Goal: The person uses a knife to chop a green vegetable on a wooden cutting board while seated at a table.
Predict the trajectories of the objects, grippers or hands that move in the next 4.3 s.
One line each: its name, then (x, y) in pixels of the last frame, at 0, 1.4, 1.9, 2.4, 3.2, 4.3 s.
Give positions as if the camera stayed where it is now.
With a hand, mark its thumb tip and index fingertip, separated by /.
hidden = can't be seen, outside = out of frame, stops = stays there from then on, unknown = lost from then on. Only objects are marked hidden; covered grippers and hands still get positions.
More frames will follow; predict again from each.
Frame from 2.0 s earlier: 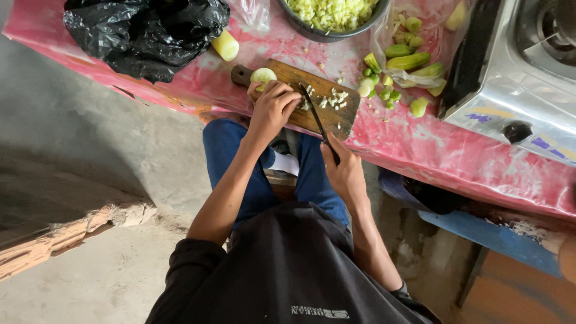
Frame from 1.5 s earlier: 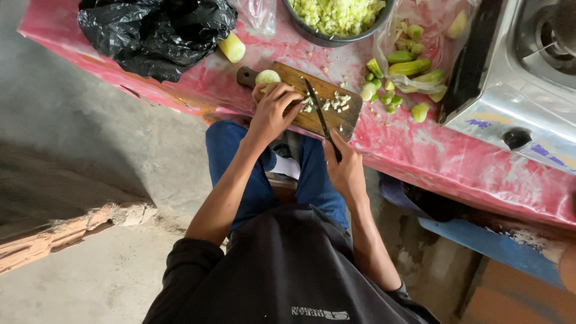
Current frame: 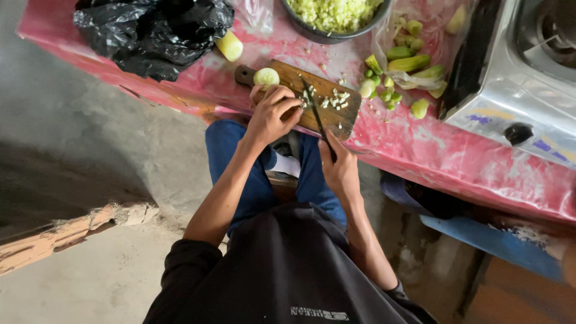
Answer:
black kitchen knife: (320, 124) (322, 125) (340, 128) (332, 140) (323, 123) (322, 123)
round cucumber slice: hidden (272, 90) (277, 87) (307, 105) stops
bunch of cucumber strips: (305, 102) (324, 95) (340, 97) stops
left hand: (301, 110)/(300, 103) (280, 92)/(280, 84) (287, 97)/(298, 84) (311, 116)/(311, 104) (308, 119)/(307, 113) (307, 114)/(305, 111)
right hand: (322, 143)/(328, 131) (324, 143)/(329, 130) (341, 147)/(345, 131) (333, 159)/(339, 141) (325, 144)/(330, 126) (324, 144)/(330, 128)

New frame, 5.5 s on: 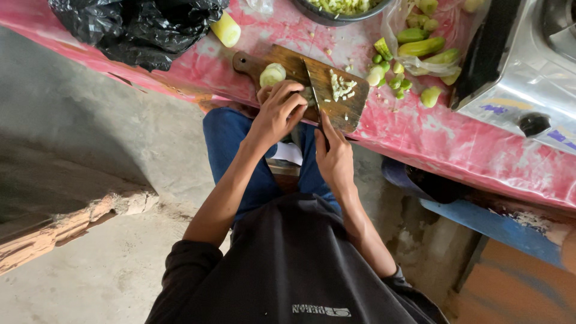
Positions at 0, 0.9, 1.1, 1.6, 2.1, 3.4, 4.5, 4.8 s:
left hand: (304, 108)/(303, 105) (303, 111)/(302, 103) (300, 110)/(297, 106) (299, 110)/(300, 97) (300, 108)/(301, 100) (297, 109)/(298, 96) stops
right hand: (318, 132)/(324, 111) (317, 130)/(324, 112) (322, 138)/(329, 120) (316, 137)/(322, 118) (320, 132)/(326, 112) (317, 141)/(325, 123) (309, 133)/(314, 112) (316, 129)/(323, 112)

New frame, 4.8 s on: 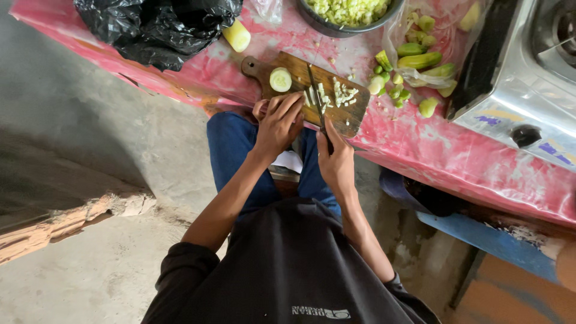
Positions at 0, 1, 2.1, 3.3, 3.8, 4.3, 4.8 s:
black kitchen knife: (320, 111) (314, 117) (313, 113) (323, 114) (319, 125) (326, 131) (329, 134)
round cucumber slice: (305, 98) (304, 96) (304, 96) (306, 92) (314, 96) (315, 91) (317, 91)
left hand: (301, 113)/(303, 96) (300, 112)/(302, 97) (300, 112)/(301, 96) (298, 111)/(300, 90) (311, 105)/(310, 88) (321, 119)/(322, 105) (321, 116)/(322, 101)
right hand: (320, 133)/(327, 116) (314, 140)/(321, 124) (313, 136)/(321, 121) (321, 136)/(330, 117) (317, 144)/(334, 122) (317, 143)/(334, 120) (322, 145)/(336, 124)

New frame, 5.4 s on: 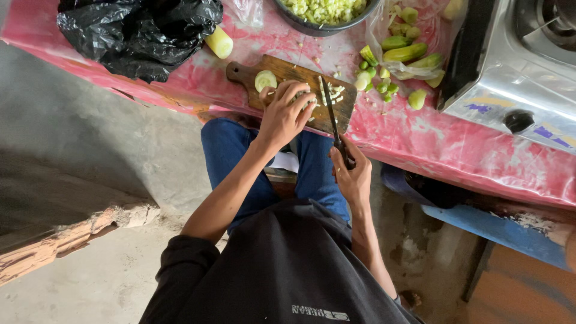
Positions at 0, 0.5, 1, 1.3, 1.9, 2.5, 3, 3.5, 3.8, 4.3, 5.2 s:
black kitchen knife: (334, 124) (339, 127) (349, 134) (341, 134) (341, 128) (335, 124) (332, 123) (332, 124) (332, 124) (337, 124) (339, 126)
left hand: (313, 106)/(312, 98) (319, 119)/(316, 116) (326, 123)/(328, 115) (326, 120)/(324, 116) (319, 108)/(317, 96) (307, 104)/(303, 87) (306, 95)/(301, 87) (308, 83)/(306, 80) (298, 70)/(294, 64) (315, 95)/(315, 89) (313, 103)/(309, 98)
right hand: (333, 149)/(339, 135) (339, 152)/(344, 139) (347, 158)/(351, 146) (341, 157)/(343, 146) (340, 153)/(342, 142) (336, 148)/(338, 137) (334, 146)/(336, 135) (334, 147)/(335, 138) (333, 146)/(335, 137) (336, 146)/(341, 131) (338, 149)/(343, 135)

